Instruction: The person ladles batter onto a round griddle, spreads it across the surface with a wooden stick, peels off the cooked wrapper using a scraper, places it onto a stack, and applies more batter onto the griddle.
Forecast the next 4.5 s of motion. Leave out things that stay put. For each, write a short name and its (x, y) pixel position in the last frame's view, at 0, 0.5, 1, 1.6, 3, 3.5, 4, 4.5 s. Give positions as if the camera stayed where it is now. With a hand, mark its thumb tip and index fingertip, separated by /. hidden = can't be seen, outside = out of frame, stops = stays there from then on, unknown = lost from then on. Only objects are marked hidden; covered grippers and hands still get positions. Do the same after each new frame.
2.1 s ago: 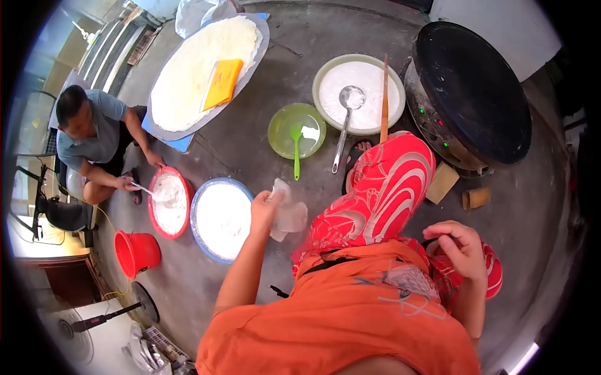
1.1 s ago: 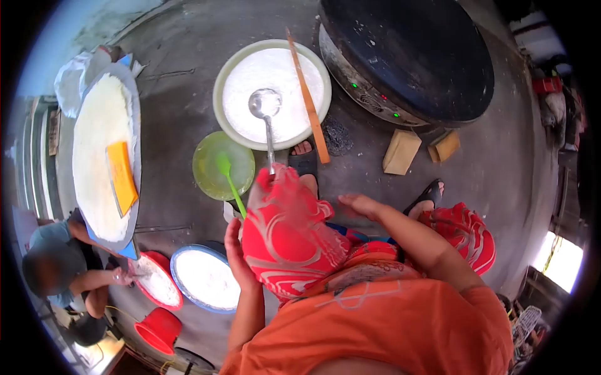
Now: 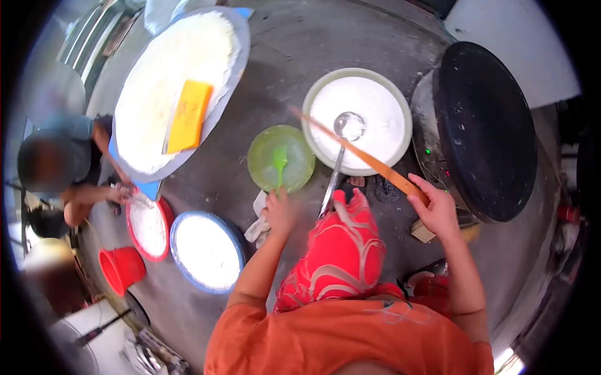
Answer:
long wooden spreading stick: (362, 155) (314, 163) (312, 169) (315, 164) (341, 161) (427, 177) (469, 179) (477, 187)
green plastic brush: (280, 171) (289, 191) (274, 171) (294, 174) (279, 173) (302, 179) stops
metal ladle: (340, 157) (340, 157) (340, 157) (340, 157) (340, 157) (340, 157) (345, 145) (351, 145)
left hand: (294, 205)/(280, 189) (285, 209)/(286, 212) (273, 192)/(277, 196) (287, 200)/(288, 202) (287, 190)/(279, 193) (337, 171)/(348, 177) (337, 173)/(332, 166) (346, 171)/(339, 164)
right hand: (410, 199)/(409, 180) (345, 175)/(345, 170) (342, 180)/(340, 172) (346, 179)/(337, 168) (392, 191)/(382, 176) (456, 256)/(457, 238) (471, 263)/(475, 246) (472, 274)/(477, 257)

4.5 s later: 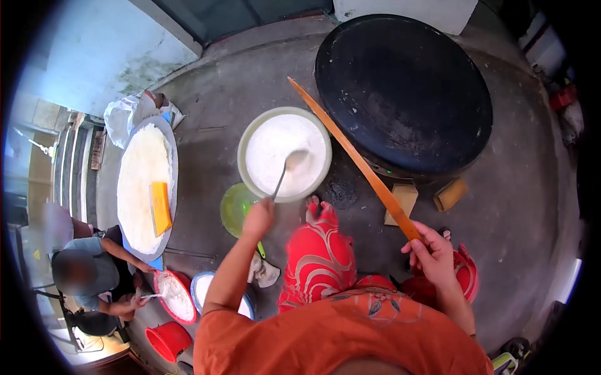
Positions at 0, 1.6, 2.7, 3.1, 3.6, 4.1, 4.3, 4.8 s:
long wooden spreading stick: (361, 161) (371, 159) (370, 154) (367, 153) (383, 162) (393, 165) (400, 162) (420, 127)
metal ladle: (283, 176) (292, 185) (290, 183) (253, 186) (280, 175) (251, 190) (241, 172) (301, 73)
left hand: (271, 201)/(268, 198) (287, 205)/(289, 208) (281, 199)/(291, 200) (237, 224)/(253, 220) (270, 199)/(275, 192) (241, 226)/(247, 213) (229, 213)/(239, 196) (300, 100)/(302, 88)
right hand: (415, 243)/(412, 223) (419, 244)/(418, 223) (422, 239)/(417, 223) (418, 245)/(420, 227) (423, 245)/(421, 240) (442, 238)/(442, 233) (444, 232)/(443, 219) (458, 194)/(460, 168)

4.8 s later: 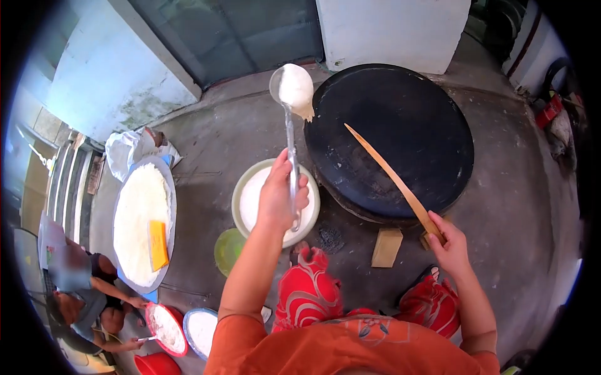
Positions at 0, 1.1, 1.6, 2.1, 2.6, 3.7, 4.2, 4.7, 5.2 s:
long wooden spreading stick: (396, 180) (368, 150) (356, 155) (360, 129) (351, 143) (389, 105) (379, 116) (407, 99) (420, 113)
metal ladle: (290, 133) (324, 137) (306, 72) (268, 168) hidden (266, 216) stops
left hand: (287, 163)/(290, 151) (334, 157)/(326, 145) (302, 91)/(317, 76) (262, 194)/(272, 177) unknown
right hand: (432, 236)/(434, 214) (401, 186)/(396, 167) (396, 182)/(385, 166) (384, 162)/(377, 144) (385, 168)/(378, 152) (400, 136)/(399, 119) (395, 138)/(396, 124) (409, 127)/(413, 112) (419, 139)/(426, 124)

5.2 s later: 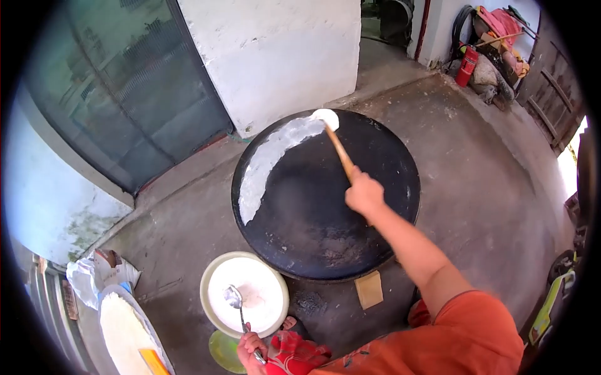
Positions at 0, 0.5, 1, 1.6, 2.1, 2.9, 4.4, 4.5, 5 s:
long wooden spreading stick: (345, 158) (339, 163) (367, 145) (387, 151) (377, 155) (348, 169) (322, 198) (313, 216) (337, 206)
metal ladle: (241, 317) (241, 315) (240, 320) (233, 329) (252, 319) (243, 322) (242, 328) (242, 329) (239, 335)
left hand: (244, 335)/(247, 327) (245, 336)/(243, 340) (244, 339)/(242, 344) (240, 353)/(241, 359) (256, 340)/(259, 330) (248, 343)/(251, 333) (247, 347)/(251, 337) (247, 348)/(251, 338) (246, 352)/(249, 342)
right hand: (354, 186)/(355, 166) (353, 192)/(353, 171) (375, 179)/(379, 161) (404, 166)/(398, 158) (392, 170)/(384, 166) (371, 182)/(367, 177) (354, 212)/(348, 206) (347, 223)/(340, 218) (361, 230)/(355, 223)

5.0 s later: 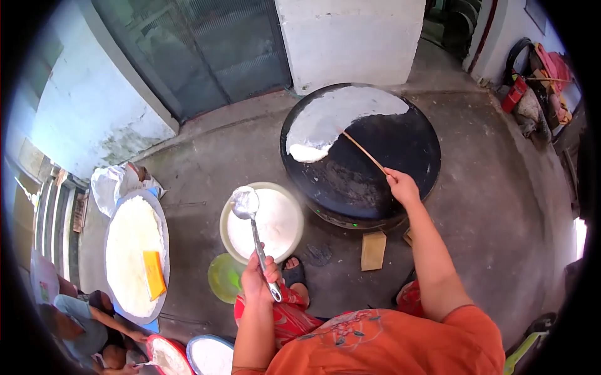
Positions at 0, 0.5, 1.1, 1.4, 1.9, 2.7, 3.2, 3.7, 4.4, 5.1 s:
long wooden spreading stick: (368, 155) (354, 200) (314, 213) (310, 207) (332, 231) (363, 236) (371, 243) (424, 225) (428, 213) (446, 153)
metal ladle: (255, 235) (252, 246) (243, 249) (244, 251) (246, 252) (258, 250) (271, 246) (279, 243) (288, 231) (289, 219)
left hand: (255, 254)/(261, 245) (250, 263)/(257, 254) (243, 269)/(249, 258) (243, 271)/(250, 259) (244, 271)/(252, 261) (255, 267)/(262, 258) (266, 262)/(273, 254) (273, 258)/(283, 251) (282, 243)/(291, 235) (283, 234)/(292, 226)
right hand: (383, 180)/(380, 175) (373, 245)/(378, 236) (311, 231)/(318, 204) (306, 220)/(315, 196) (325, 250)/(337, 224) (357, 258)/(365, 232) (377, 256)/(377, 239) (425, 242)/(424, 228) (442, 220)/(439, 207) (453, 169)/(447, 158)

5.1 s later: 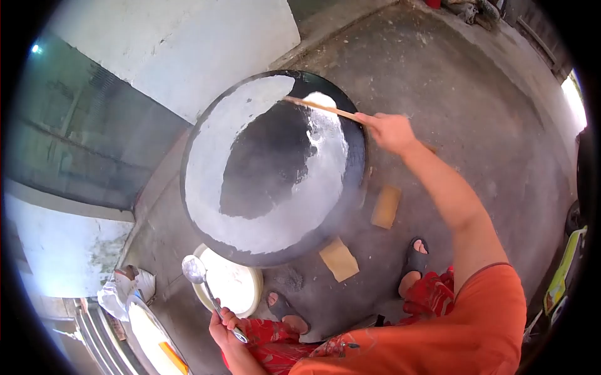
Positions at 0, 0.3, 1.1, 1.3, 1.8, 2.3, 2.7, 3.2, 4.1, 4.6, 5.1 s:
long wooden spreading stick: (359, 118) (371, 119) (331, 95) (336, 101) (295, 127) (282, 135) (270, 160) (284, 155) (267, 225) (260, 259) (306, 209)
metal ladle: (210, 294) (209, 295) (208, 289) (207, 293) (204, 303) (202, 309) (201, 311) (201, 312) (201, 317) stops
right hand: (380, 134)/(364, 123) (390, 131)/(374, 124) (349, 110)/(341, 100) (357, 125)/(349, 119) (330, 141)/(322, 137) (300, 151)/(298, 144) (300, 171)/(296, 163) (305, 174)/(301, 168) (291, 239)/(274, 226) (290, 264)/(271, 252) (319, 229)/(309, 213)

